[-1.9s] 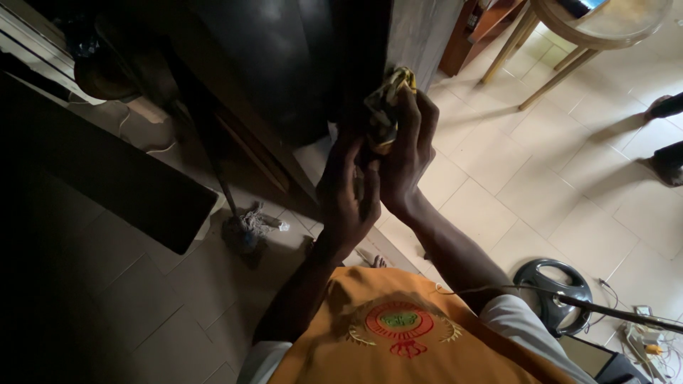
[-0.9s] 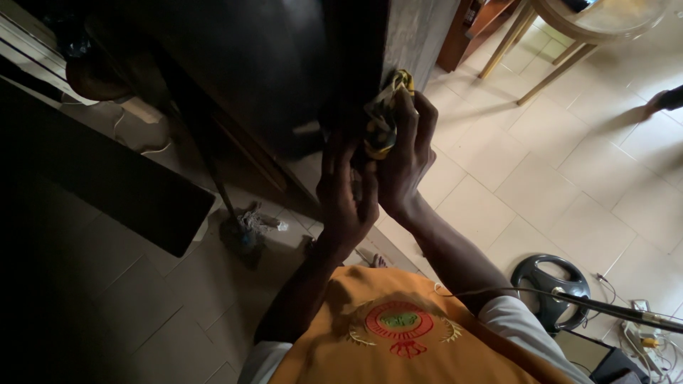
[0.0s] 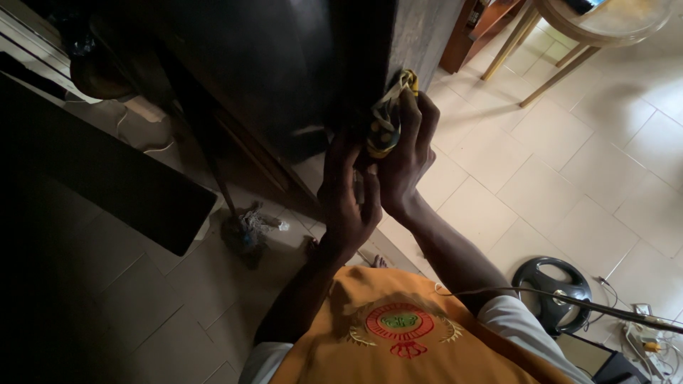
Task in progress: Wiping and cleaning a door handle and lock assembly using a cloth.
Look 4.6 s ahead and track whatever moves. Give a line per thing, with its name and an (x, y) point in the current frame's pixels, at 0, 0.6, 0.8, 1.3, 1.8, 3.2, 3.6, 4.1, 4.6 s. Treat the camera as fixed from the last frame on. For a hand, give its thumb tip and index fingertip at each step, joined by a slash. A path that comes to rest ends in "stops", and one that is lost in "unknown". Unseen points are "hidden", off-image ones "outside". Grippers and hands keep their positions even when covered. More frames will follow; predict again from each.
yellow and dark patterned cloth: (387, 114) (386, 119) (385, 122) (385, 132) (383, 142) (324, 145) (317, 131) (312, 143) (318, 148)
left hand: (374, 169)/(360, 145) (374, 170)/(360, 142) (374, 171)/(359, 142) (390, 177)/(369, 146) (390, 185)/(371, 156) (326, 215)/(293, 177) (301, 208)/(281, 163) (301, 206)/(282, 165) (308, 198)/(297, 170)
right hand: (379, 118)/(407, 88) (381, 123)/(404, 93) (375, 129)/(402, 99) (369, 144)/(393, 118) (371, 157)/(393, 129) (311, 153)/(343, 114) (327, 147)/(339, 97) (311, 158)/(331, 109) (315, 172)/(337, 122)

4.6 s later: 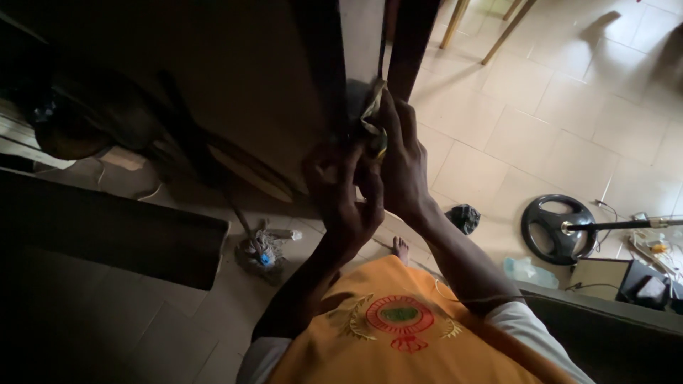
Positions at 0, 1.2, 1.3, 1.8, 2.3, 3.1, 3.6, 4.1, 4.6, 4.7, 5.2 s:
yellow and dark patterned cloth: (370, 119) (365, 137) (365, 137) (372, 114) (369, 118) (368, 128) (367, 135) (368, 141) (367, 145) stops
left hand: (374, 168)/(359, 143) (362, 173)/(354, 158) (364, 168)/(355, 154) (353, 162)/(340, 144) (347, 158)/(330, 144) (350, 165)/(337, 150) (349, 165)/(344, 152) (355, 166)/(350, 157) (368, 170)/(353, 162) stops
right hand: (368, 144)/(387, 89) (355, 169)/(380, 115) (362, 168)/(380, 117) (357, 150)/(389, 79) (346, 159)/(387, 85) (349, 155)/(386, 97) (349, 163)/(383, 105) (355, 164)/(380, 113) (359, 169)/(381, 123) (358, 170)/(381, 124) (358, 175)/(381, 128)

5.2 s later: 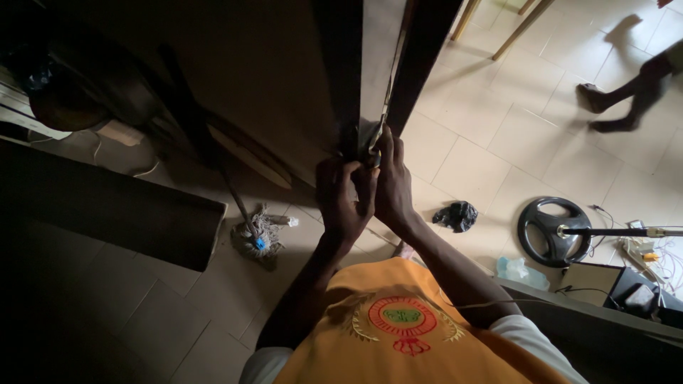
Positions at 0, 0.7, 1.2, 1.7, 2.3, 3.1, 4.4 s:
yellow and dark patterned cloth: (372, 145) (371, 149) (372, 150) (378, 139) (392, 107) (383, 117) (379, 134)
left hand: (376, 171)/(360, 163) (373, 175)/(358, 169) (371, 177)/(356, 169) (367, 171)/(350, 161) (362, 171)/(337, 150) (356, 171)/(357, 138) (357, 165)/(354, 149)
right hand: (361, 172)/(389, 124) (357, 177)/(385, 136) (358, 176)/(385, 133) (363, 162)/(393, 116) (349, 138)/(425, 76) (356, 143)/(408, 76) (358, 158)/(394, 102)

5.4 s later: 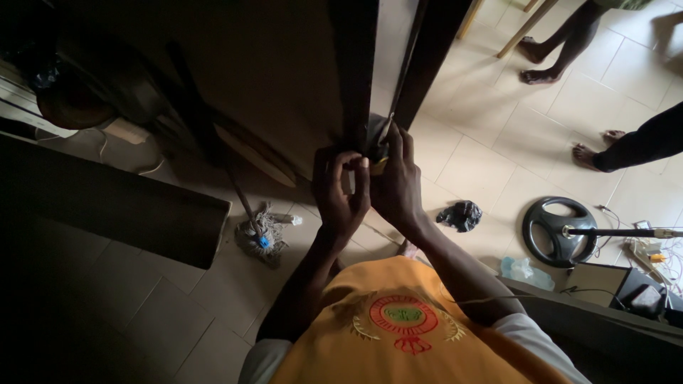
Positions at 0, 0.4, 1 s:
right hand: (362, 167)/(395, 120) (360, 167)/(393, 125) (363, 171)/(389, 133)

